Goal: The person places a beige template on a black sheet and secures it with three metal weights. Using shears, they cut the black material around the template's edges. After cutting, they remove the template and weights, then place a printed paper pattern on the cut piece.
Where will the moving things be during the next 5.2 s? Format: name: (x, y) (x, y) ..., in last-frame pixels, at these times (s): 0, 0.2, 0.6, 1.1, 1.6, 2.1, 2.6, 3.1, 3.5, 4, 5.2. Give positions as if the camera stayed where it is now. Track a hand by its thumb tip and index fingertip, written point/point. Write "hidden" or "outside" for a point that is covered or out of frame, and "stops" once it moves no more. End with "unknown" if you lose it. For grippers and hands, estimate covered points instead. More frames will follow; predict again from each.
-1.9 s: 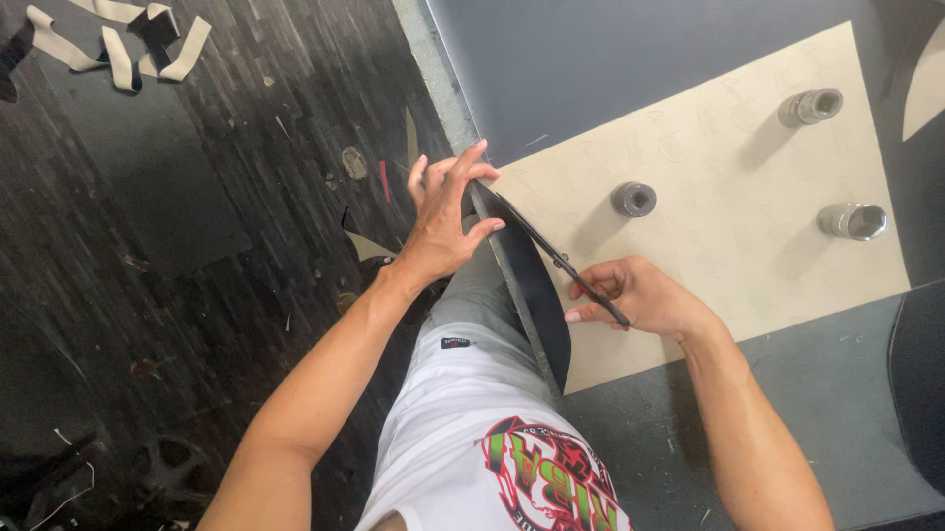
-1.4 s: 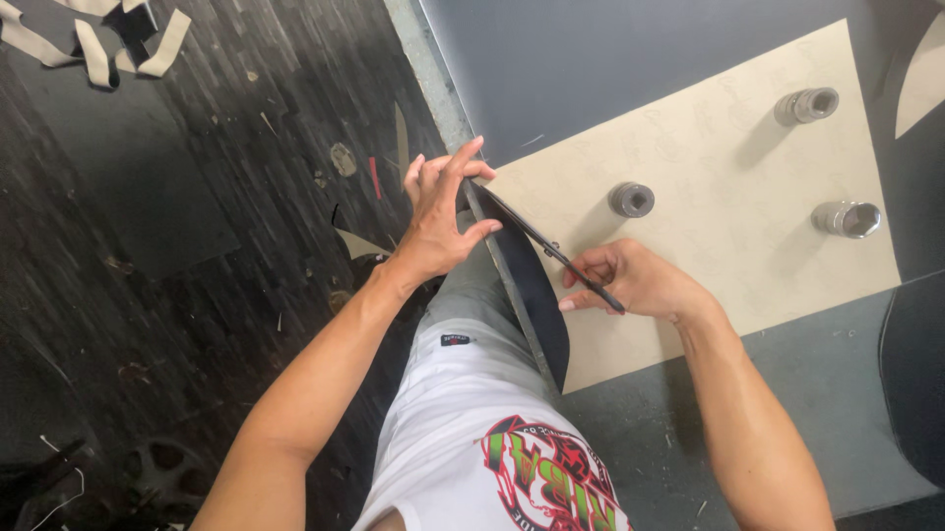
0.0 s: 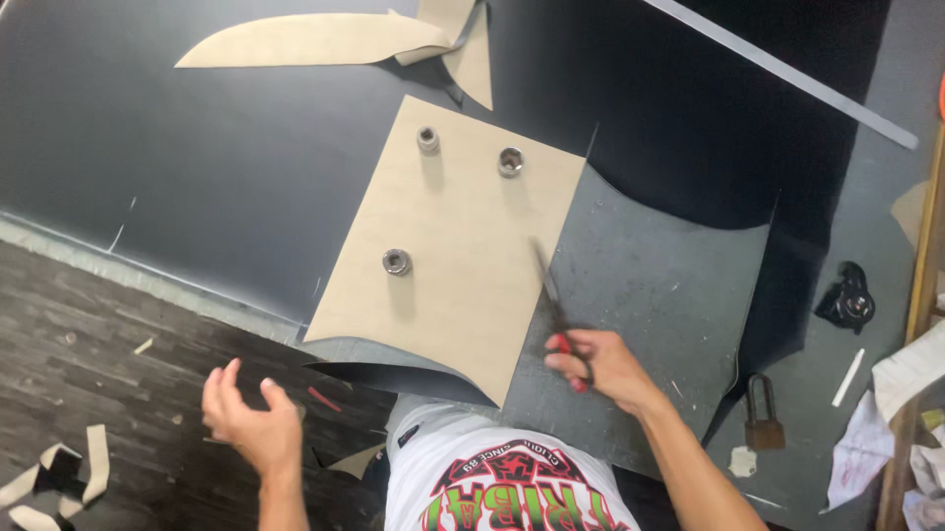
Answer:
red and black shears: (557, 314) (583, 315) (587, 319) (588, 264) (597, 270) (590, 268) (589, 279) (664, 246) (674, 240) (676, 247) (650, 232)
left hand: (277, 379)/(244, 357) (424, 295)/(422, 267) unknown
right hand: (545, 367)/(546, 359) (568, 350)/(564, 348) (567, 354)/(566, 350) (565, 323)/(565, 319) (567, 299)/(568, 297) (555, 296)/(562, 301) (569, 312)/(566, 316) (680, 286)/(672, 273) (698, 279)/(688, 264) (709, 284)/(695, 270) (674, 271)/(668, 252)

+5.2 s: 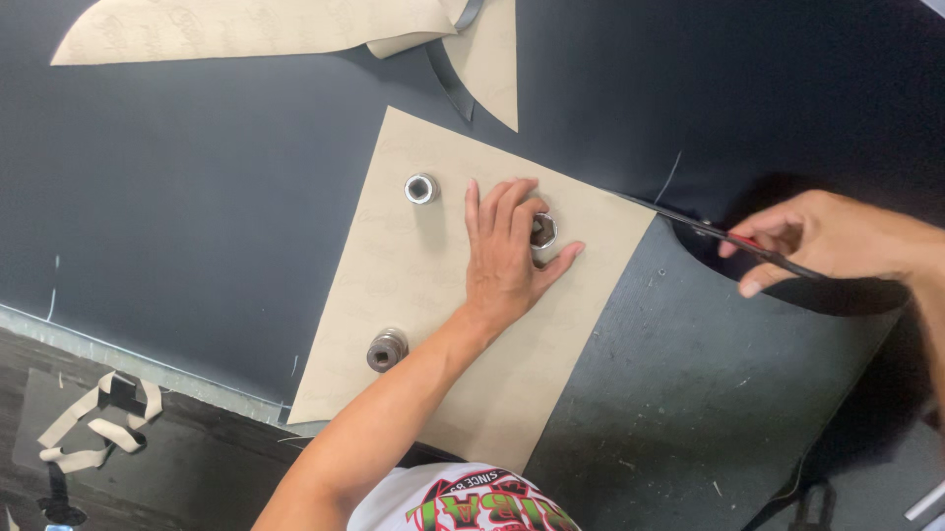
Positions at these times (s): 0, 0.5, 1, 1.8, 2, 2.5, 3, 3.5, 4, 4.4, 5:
red and black shears: (709, 230) (672, 211) (649, 203) (613, 204) (596, 198) (554, 179) (519, 174) (490, 169) (554, 366) (459, 511) (411, 504)
left hand: (577, 246)/(541, 206) (575, 254)/(540, 213) (576, 272)/(534, 217) (445, 217)/(405, 187) (448, 218)/(408, 194) (451, 218)/(406, 194) (452, 222)/(407, 198) (453, 218)/(407, 193) (443, 217)/(398, 184) (494, 337)/(483, 291) (425, 453)/(441, 435)
right hand: (732, 289)/(728, 254) (694, 277)/(695, 237) (667, 269)/(671, 223) (626, 265)/(632, 220) (612, 261)/(617, 217) (575, 253)/(580, 211) (540, 249)/(546, 203) (514, 238)/(520, 191) (537, 441)/(543, 397) outside outside

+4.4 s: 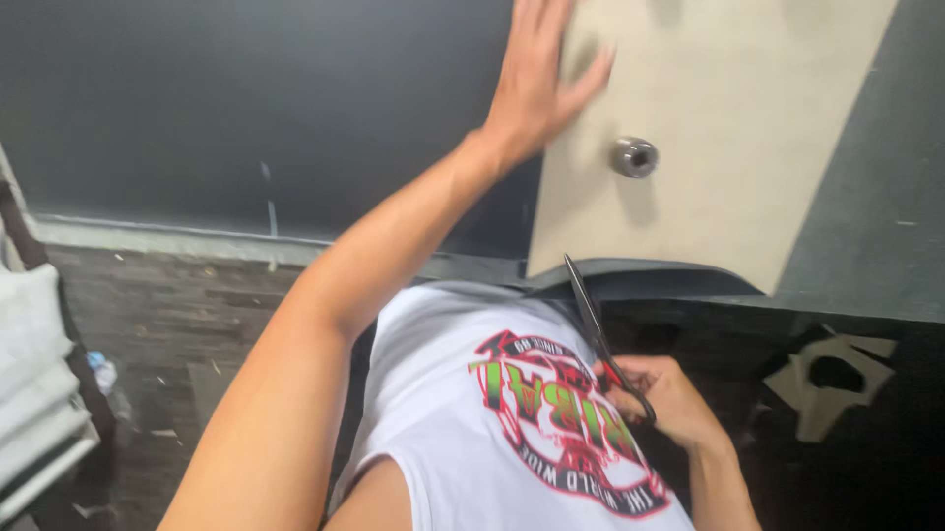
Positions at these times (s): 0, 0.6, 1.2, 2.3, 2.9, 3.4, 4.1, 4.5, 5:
red and black shears: (602, 344) (559, 343) (554, 351) (569, 302) (580, 251) (587, 179) (600, 46) outside outside
left hand: (609, 70)/(586, 5) (556, 248)/(570, 217) (555, 247)/(568, 217) (538, 264)/(589, 157) (540, 259)/(547, 126) (540, 252)/(544, 121) (543, 243)/(543, 113) stops
right hand: (607, 400)/(597, 380) (524, 405)/(526, 377) (514, 405)/(519, 385) (520, 353)/(527, 337) (534, 310)/(539, 294) (545, 261)/(550, 245) (557, 157)/(561, 149) (561, 87)/(566, 90) (565, 16)/(572, 28)

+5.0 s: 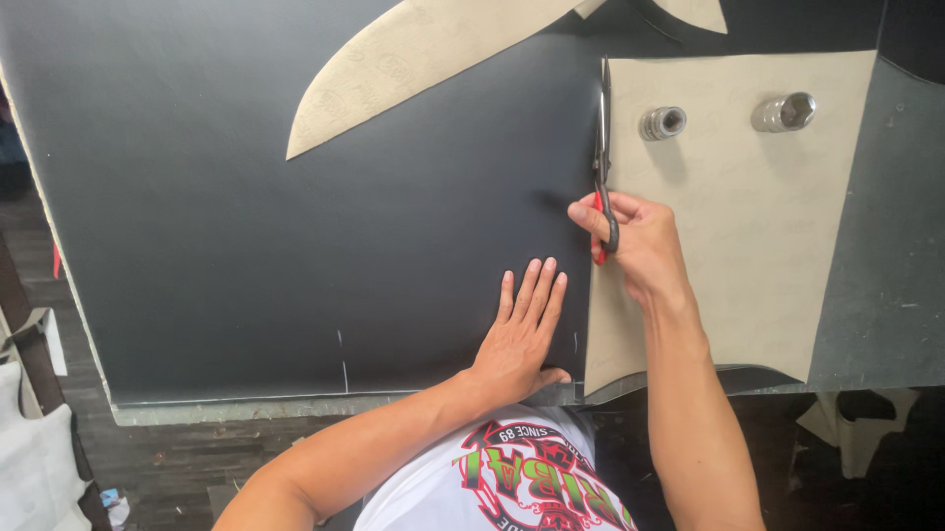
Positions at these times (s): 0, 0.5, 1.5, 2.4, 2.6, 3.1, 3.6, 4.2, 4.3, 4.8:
red and black shears: (602, 165) (639, 352) (702, 503) (853, 361) stops
beige template with black back: (727, 211) (727, 211) (727, 211) (727, 211) (727, 211) (727, 211) (727, 211) (509, 261) (499, 251) (481, 230)
dark metal socket weight: (665, 288) (665, 288) (571, 257) (767, 298) stops
small silver socket weight: (661, 124) (661, 124) (661, 124) (482, 166) (444, 174) (715, 239) (725, 243) stops
white marking pencil: hidden hidden hidden outside outside outside outside (773, 439) (748, 432) (551, 393)
left hand: (565, 383)/(559, 276) (559, 383)/(553, 275) (598, 265)/(590, 192) (511, 166)/(477, 126) (472, 171)/(453, 145) (730, 265)/(729, 213) (626, 292)/(603, 267) (602, 299)/(589, 293) (557, 276)/(553, 273) (457, 252)/(412, 209)
right hand: (571, 211)/(578, 211) (594, 400)/(607, 377) (634, 506)/(660, 489) outside outside outside outside (753, 417)/(760, 382) (728, 418)/(721, 387) (545, 385)/(542, 364)

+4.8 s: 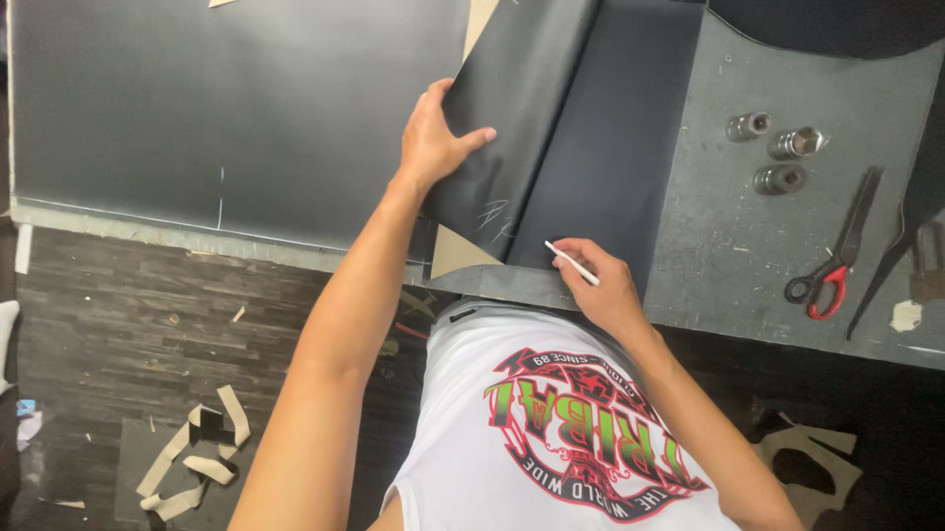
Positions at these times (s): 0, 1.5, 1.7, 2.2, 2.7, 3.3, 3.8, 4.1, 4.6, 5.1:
beige template with black back: (505, 130) (510, 118) (513, 116) (718, 164) (578, 123) (566, 122) (559, 118) (557, 121) (573, 116) outside
black leather panel: (608, 148) (608, 148) (608, 148) (608, 148) (608, 148) (608, 148) (661, 229) (652, 228) outside outside
white marking pencil: (571, 263) (589, 231) (601, 247) (786, 270) (714, 223) (704, 171) (689, 119) (683, 121) (751, 101) outside
left hand: (487, 131)/(448, 80) (481, 143)/(443, 75) (484, 134)/(451, 73) (772, 27)/outside (471, 160)/(446, 120) (462, 124)/(448, 89) (471, 82)/(443, 52) (462, 69)/(446, 66) (462, 44)/(456, 62) outside
right hand: (563, 260)/(561, 243) (575, 231)/(573, 223) (599, 240)/(599, 235) (786, 229)/(770, 212) (692, 209)/(696, 194) (666, 161)/(689, 138) (644, 116)/(681, 95) (656, 114)/(676, 100) (702, 89)/(731, 76) outside

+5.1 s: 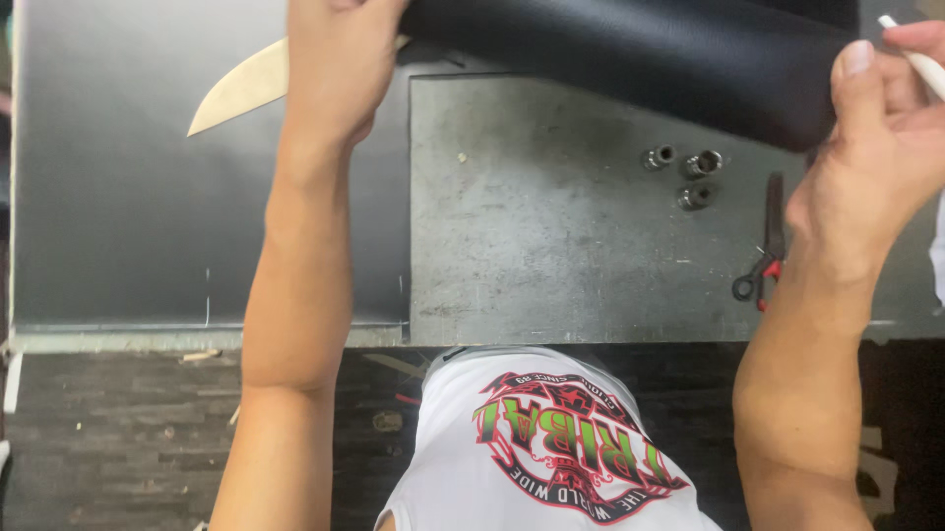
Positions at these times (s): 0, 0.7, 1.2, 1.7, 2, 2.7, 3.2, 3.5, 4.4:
beige template with black back: (620, 44) (522, 195) (518, 215) (562, 212) (580, 260) outside (896, 517) stops
black leather panel: (511, 75) (544, 69) (527, 89) (613, 221) (649, 242) outside (888, 524) stops
white marking pencil: (916, 56) (643, 235) (621, 220) (623, 261) (633, 311) (651, 421) (661, 484) (771, 474) (876, 294)
left hand: outside (439, 205)/(423, 187) (461, 234)/(419, 181) (592, 320)/(576, 232) (599, 347)/(603, 271) (488, 259)/(501, 237) (523, 329)/(541, 322) (526, 311)/(542, 304) (466, 259)/(471, 254)
right hand: (845, 82)/(881, 58) (614, 223)/(635, 208) (592, 235)/(608, 202) (588, 262)/(606, 239) (603, 305)/(615, 291) outside (653, 469)/(653, 467) (764, 449)/(762, 446) (821, 298)/(859, 274)

